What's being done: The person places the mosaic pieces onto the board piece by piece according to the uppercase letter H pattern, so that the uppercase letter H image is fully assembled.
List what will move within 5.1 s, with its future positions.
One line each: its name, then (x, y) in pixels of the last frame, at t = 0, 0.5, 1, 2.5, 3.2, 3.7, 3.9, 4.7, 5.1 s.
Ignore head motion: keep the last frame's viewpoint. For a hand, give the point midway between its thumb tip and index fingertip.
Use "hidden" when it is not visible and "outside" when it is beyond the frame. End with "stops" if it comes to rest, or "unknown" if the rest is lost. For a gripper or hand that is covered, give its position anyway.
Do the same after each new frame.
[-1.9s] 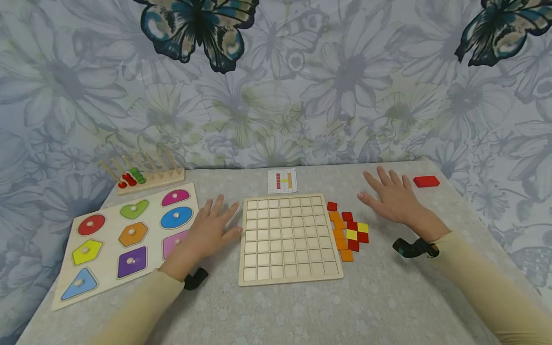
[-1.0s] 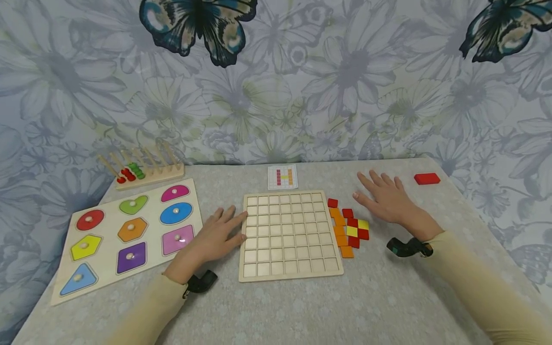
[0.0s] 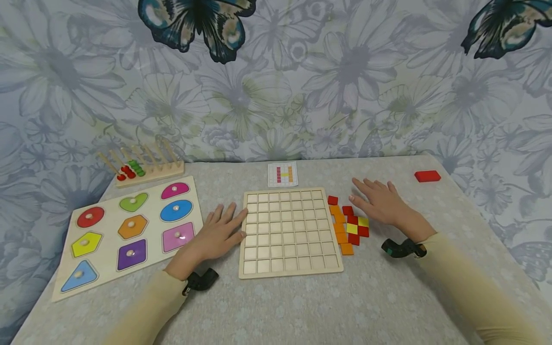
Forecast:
left hand: (238, 221) (238, 218) (238, 219) (237, 261) stops

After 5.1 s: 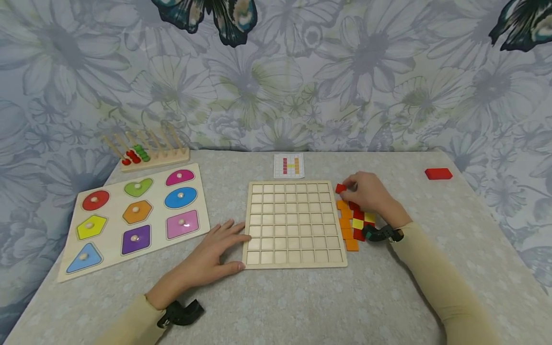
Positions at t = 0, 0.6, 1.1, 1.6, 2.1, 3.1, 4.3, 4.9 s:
red square mosaic tile: (341, 189) (312, 183) (292, 187) (284, 190) (283, 191) (280, 197) stops
right hand: (335, 190) (306, 185) (287, 188) (277, 191) (276, 194) (274, 197) (284, 193) (336, 196)

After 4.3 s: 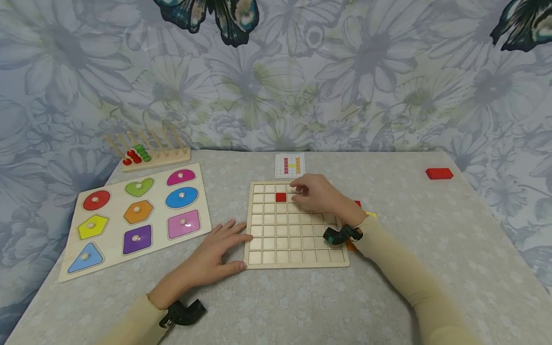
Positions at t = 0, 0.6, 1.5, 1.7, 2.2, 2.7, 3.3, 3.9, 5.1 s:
red square mosaic tile: hidden hidden (353, 203) (353, 202) (353, 201) (354, 197) (320, 196) (296, 199) (287, 205)
right hand: (286, 192) (337, 196) (350, 203) (348, 202) (349, 202) (348, 199) (313, 199) (289, 201) (279, 206)

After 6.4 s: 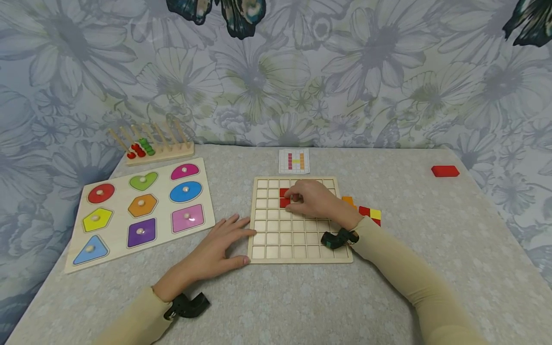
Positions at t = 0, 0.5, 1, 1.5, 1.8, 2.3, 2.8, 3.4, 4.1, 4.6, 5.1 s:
red square mosaic tile: (365, 211) (365, 211) (365, 211) (364, 211) (364, 211) (366, 205) (366, 204) (331, 198) (305, 203) (297, 207) (291, 209)
right hand: (278, 204) (279, 203) (312, 199) (349, 204) (357, 209) (359, 207) (359, 206) (325, 202) (298, 205) (290, 209) (284, 212)

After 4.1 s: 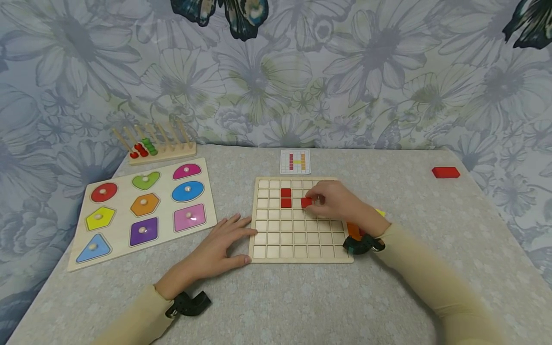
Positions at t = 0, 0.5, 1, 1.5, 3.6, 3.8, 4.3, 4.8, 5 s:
red square mosaic tile: (306, 203) (298, 206) (292, 209) (290, 211) (286, 214) stops
right hand: (299, 205) (291, 209) (285, 212) (282, 213) (279, 215) (279, 215) (301, 208) (352, 215) (363, 220)

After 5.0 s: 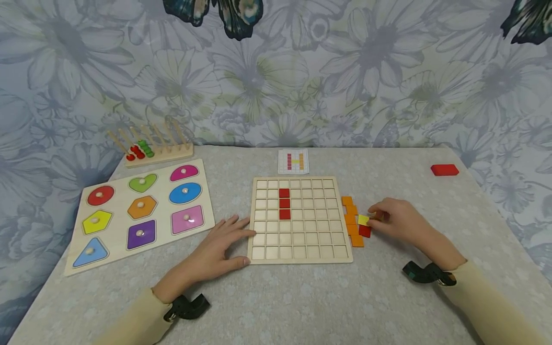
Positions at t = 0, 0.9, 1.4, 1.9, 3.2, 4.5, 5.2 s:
red square mosaic tile: hidden (375, 225) (375, 225) (375, 226) (330, 211) (286, 220) (285, 222)
right hand: (361, 219) (368, 228) (370, 228) (371, 228) (325, 213) (282, 221) (280, 224)

